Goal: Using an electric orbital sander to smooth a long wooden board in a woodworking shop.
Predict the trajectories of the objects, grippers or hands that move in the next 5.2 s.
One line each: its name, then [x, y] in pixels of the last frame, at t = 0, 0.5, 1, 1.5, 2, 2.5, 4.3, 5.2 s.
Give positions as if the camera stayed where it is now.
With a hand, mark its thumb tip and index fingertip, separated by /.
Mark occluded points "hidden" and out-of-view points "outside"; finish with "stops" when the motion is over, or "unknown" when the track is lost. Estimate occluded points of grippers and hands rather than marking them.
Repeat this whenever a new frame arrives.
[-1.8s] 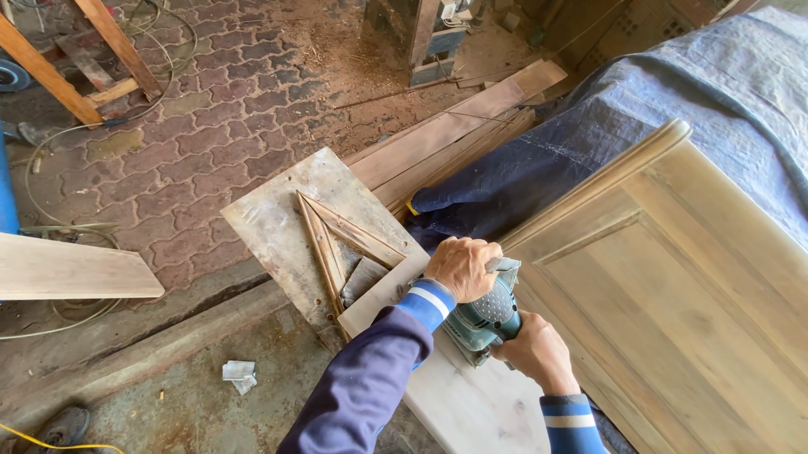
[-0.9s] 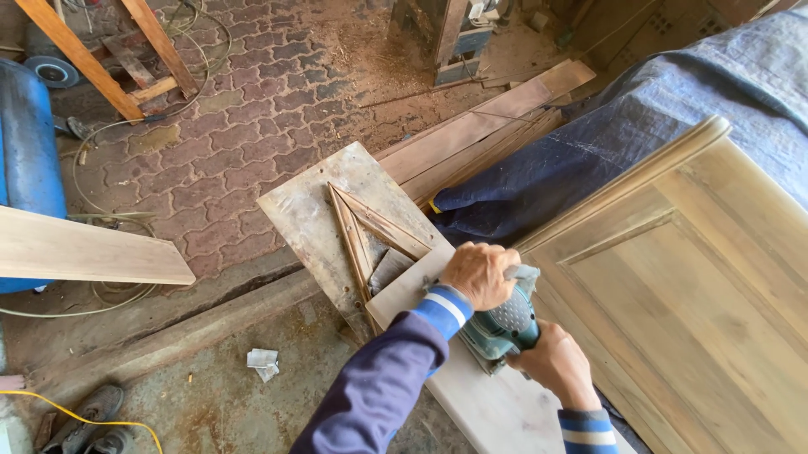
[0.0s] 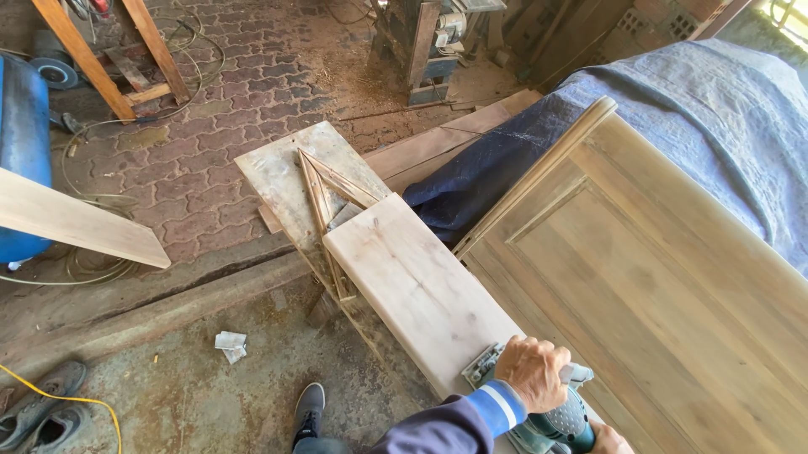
teal electric orbital sander: [550, 416] [539, 405] [480, 350] [411, 270] [390, 244] [376, 257] [486, 380] [373, 285]
left hand: [558, 374]/[555, 366] [549, 368]/[546, 359] [489, 307]/[487, 301] [421, 231]/[418, 226] [399, 209]/[397, 200] [381, 220]/[380, 212] [487, 333]/[486, 325] [379, 255]/[383, 247]
right hand: [562, 447]/[570, 419] [550, 442]/[556, 412] [491, 390]/[498, 370] [419, 303]/[429, 291] [397, 276]/[407, 265] [386, 285]/[395, 274] [508, 414]/[515, 393] [387, 328]/[399, 314]

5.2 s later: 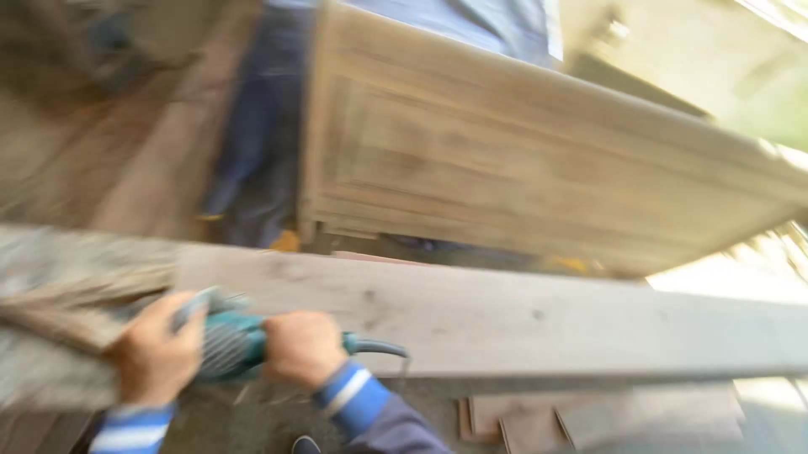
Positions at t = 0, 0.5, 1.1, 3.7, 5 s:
teal electric orbital sander: [231, 346] [237, 354] [371, 365] [571, 360] [538, 356]
left hand: [209, 313]/[207, 301] [198, 320]/[190, 317] [325, 331]/[318, 328] [554, 324]/[551, 321] [527, 329]/[523, 327]
right hand: [281, 367]/[283, 343] [289, 369]/[296, 362] [427, 388]/[426, 376] unknown

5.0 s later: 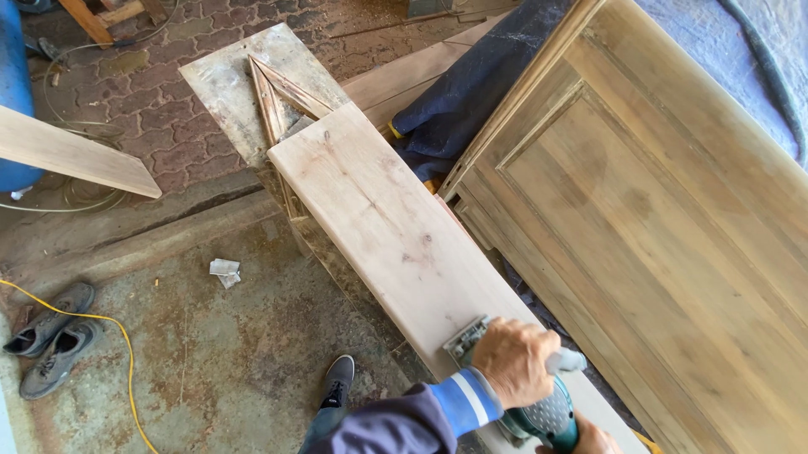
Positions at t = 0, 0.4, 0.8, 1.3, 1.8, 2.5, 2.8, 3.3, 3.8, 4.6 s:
teal electric orbital sander: [537, 404] [508, 387] [450, 326] [536, 418] [575, 445] [458, 314] [452, 309] [554, 421] [535, 394] [416, 236]
left hand: [545, 355]/[542, 350] [518, 344]/[519, 335] [461, 283]/[458, 276] [545, 367]/[541, 364] [606, 433]/[599, 418] [474, 268]/[469, 260] [467, 263]/[461, 254] [560, 377]/[558, 370] [547, 355]/[546, 346] [428, 188]/[421, 180]
right hand: [540, 448]/[552, 408] [512, 434]/[528, 399] [462, 372]/[473, 348] outside/[549, 419] outside/[556, 427] [467, 359]/[482, 338] [460, 350]/[475, 331] outside/[572, 431] unknown

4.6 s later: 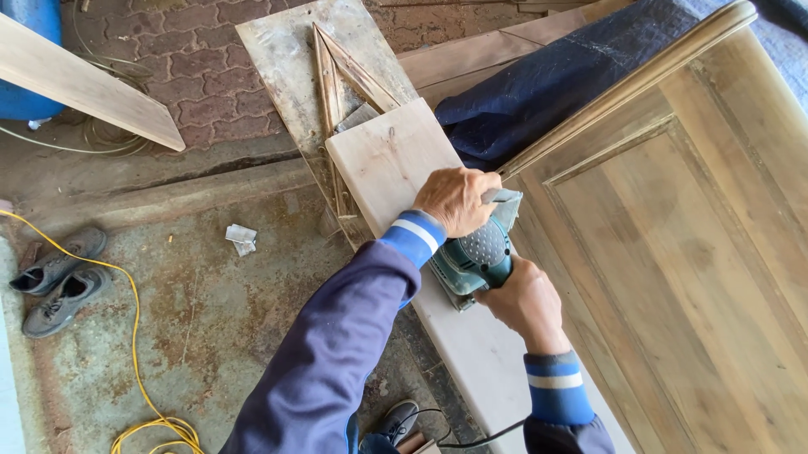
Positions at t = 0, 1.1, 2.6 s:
teal electric orbital sander: [475, 255] [559, 393] [530, 418]
left hand: [497, 206]/[491, 196] [582, 344]/[577, 337] [548, 371]/[549, 364]
right hand: [479, 294]/[494, 281] [558, 433]/[577, 409] outside/[540, 425]

